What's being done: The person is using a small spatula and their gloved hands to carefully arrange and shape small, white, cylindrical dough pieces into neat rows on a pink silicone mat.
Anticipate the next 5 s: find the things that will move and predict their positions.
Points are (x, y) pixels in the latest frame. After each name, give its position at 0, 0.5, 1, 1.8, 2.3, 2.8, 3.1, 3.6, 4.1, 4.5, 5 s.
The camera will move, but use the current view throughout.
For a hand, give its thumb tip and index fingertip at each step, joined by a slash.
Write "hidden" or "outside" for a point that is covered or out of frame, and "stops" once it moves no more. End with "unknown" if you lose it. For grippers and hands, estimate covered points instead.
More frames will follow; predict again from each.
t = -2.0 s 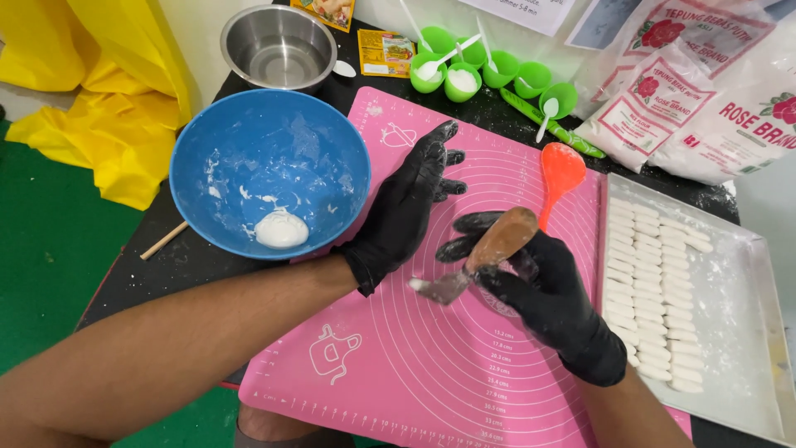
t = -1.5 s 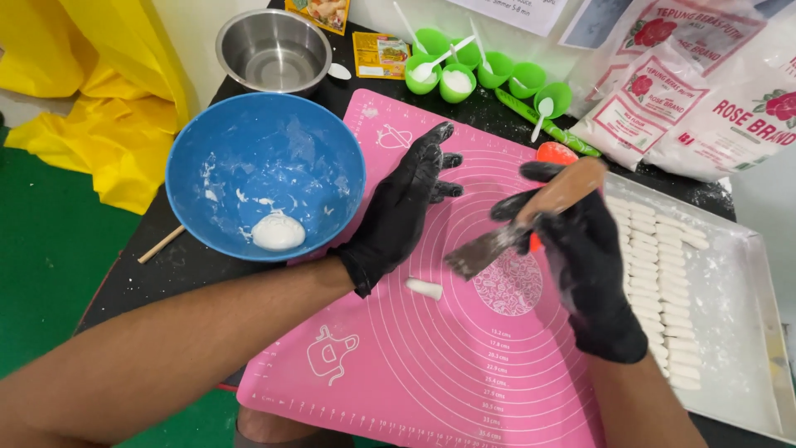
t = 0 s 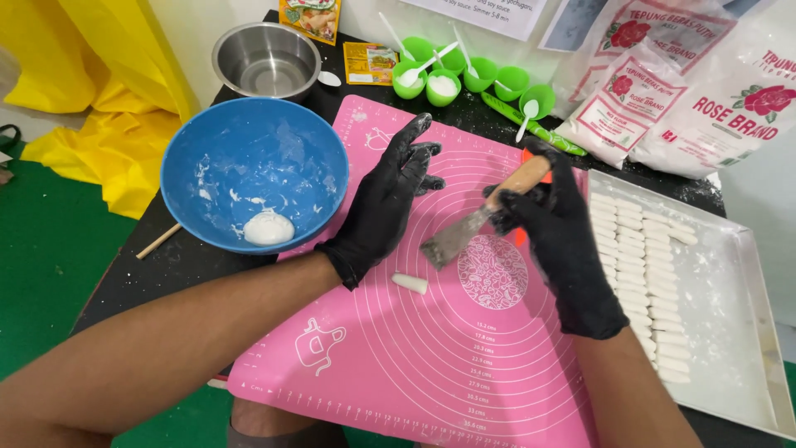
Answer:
metal spatula with wooden handle: (488, 209) (463, 216) (505, 202) (468, 217) (479, 210) (494, 218) (476, 230) (465, 222) (481, 212) (459, 235) (450, 244)
small white cylindrical dough piece: (409, 284) (409, 284) (409, 284) (409, 284) (409, 284) (412, 288) (411, 289) (410, 290) (410, 291) (409, 291) (404, 301)
left hand: (424, 153)/(425, 116) (425, 157)/(425, 125) (472, 240)/(476, 175) (424, 311)/(438, 241) (421, 315)/(436, 242) (419, 313)/(436, 243) (419, 313)/(437, 245) (417, 316)/(438, 238) (419, 318)/(442, 237) (416, 321)/(444, 240) (416, 330)/(444, 233)
right hand: (502, 195)/(527, 144) (473, 202)/(509, 147) (524, 178)/(551, 136) (484, 193)/(506, 153) (497, 183)/(509, 152) (511, 190)/(524, 158) (493, 201)/(507, 160) (476, 204)/(505, 158) (498, 189)/(518, 154) (469, 210)/(484, 168) (462, 221)/(472, 182)

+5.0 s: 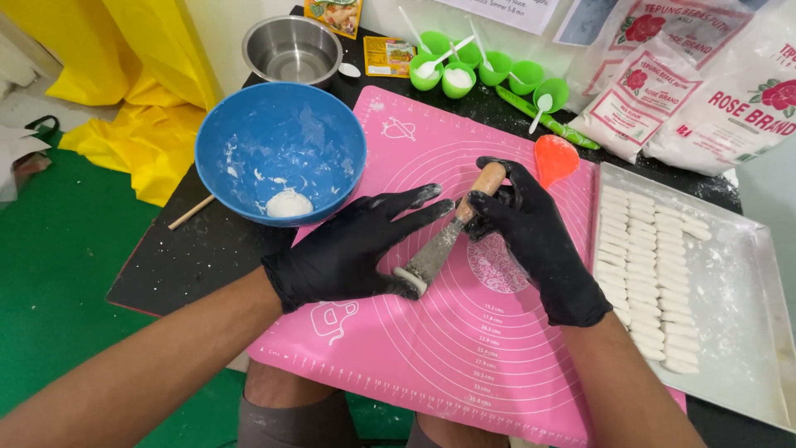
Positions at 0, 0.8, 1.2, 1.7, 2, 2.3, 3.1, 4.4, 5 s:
metal spatula with wooden handle: (456, 223) (480, 196) (449, 210) (462, 193) (426, 219) (472, 194) (473, 224) (558, 145) (517, 160)
small white cylindrical dough piece: (410, 280) (420, 237) (395, 261) (404, 228) (373, 274) (409, 232) (427, 283) (483, 154) (465, 151)
left hand: (419, 299)/(450, 205) (409, 229)/(437, 185) (412, 221)/(429, 168) (406, 211)/(426, 161) (400, 213)/(427, 164) (401, 211)/(425, 166) (403, 211)/(425, 167) (458, 140)/(476, 132) (448, 164)/(458, 154)
right hand: (468, 199)/(480, 163) (497, 173)/(514, 146) (464, 188)/(481, 157) (481, 166)/(489, 153) (432, 198)/(443, 188) (490, 171)/(497, 159) (478, 196)/(478, 183) (595, 133)/(599, 133) (503, 162)/(519, 147)

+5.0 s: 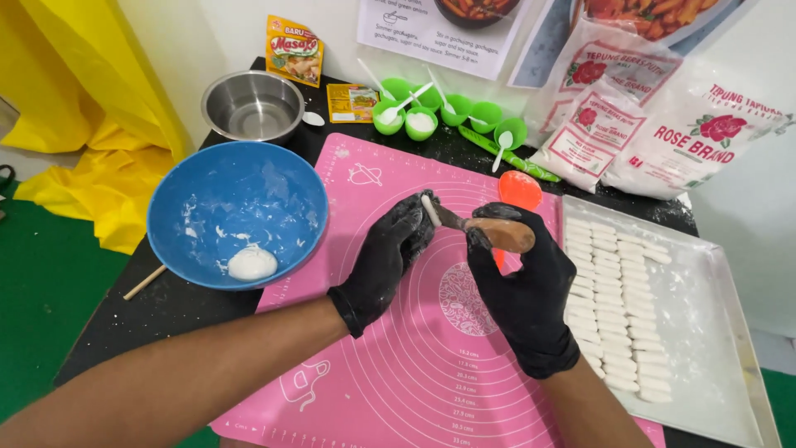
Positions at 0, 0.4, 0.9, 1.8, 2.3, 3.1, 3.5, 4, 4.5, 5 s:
metal spatula with wooden handle: (479, 227) (470, 228) (470, 225) (484, 220) (461, 236) (517, 207) (504, 219) (519, 208) (516, 212) (524, 207)
small white cylindrical dough piece: (430, 210) (428, 210) (431, 213) (433, 215) (432, 207) (448, 210) (438, 216) (441, 219) (435, 222) (443, 220)
left hand: (416, 216)/(427, 204) (416, 221)/(428, 210) (420, 218)/(433, 207) (418, 216)/(431, 206) (423, 216)/(433, 201) (416, 203)/(439, 195) (432, 218)/(429, 191) (436, 217)/(430, 189) (450, 231)/(439, 199) (463, 251)/(445, 190)
right hand: (465, 228)/(480, 215) (464, 232)/(476, 216) (469, 228)/(478, 215) (485, 219)/(504, 206) (449, 249)/(461, 227) (526, 204)/(541, 196) (503, 215)/(524, 207) (546, 198)/(551, 189) (538, 200)/(542, 190) (548, 199)/(550, 194)

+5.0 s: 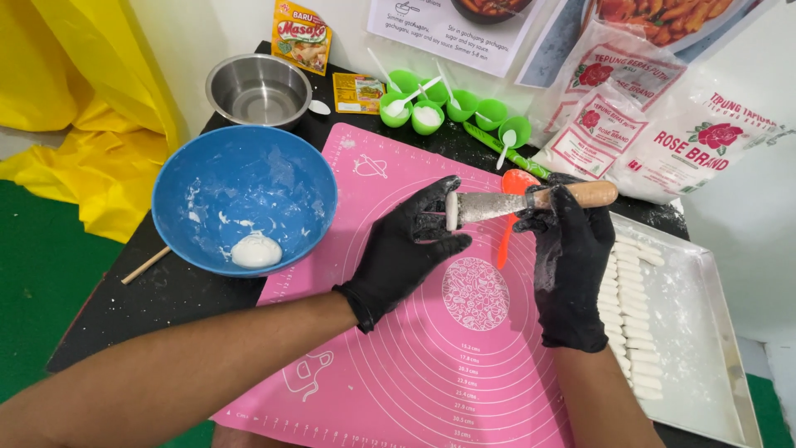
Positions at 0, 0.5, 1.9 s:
metal spatula with wooden handle: (531, 200) (532, 204) (517, 215)
left hand: (472, 241)/(455, 181) (477, 239)/(458, 182) (444, 208)/(452, 187)
right hand: (555, 192)/(557, 188) (556, 194)/(561, 185) (531, 212)/(541, 203)

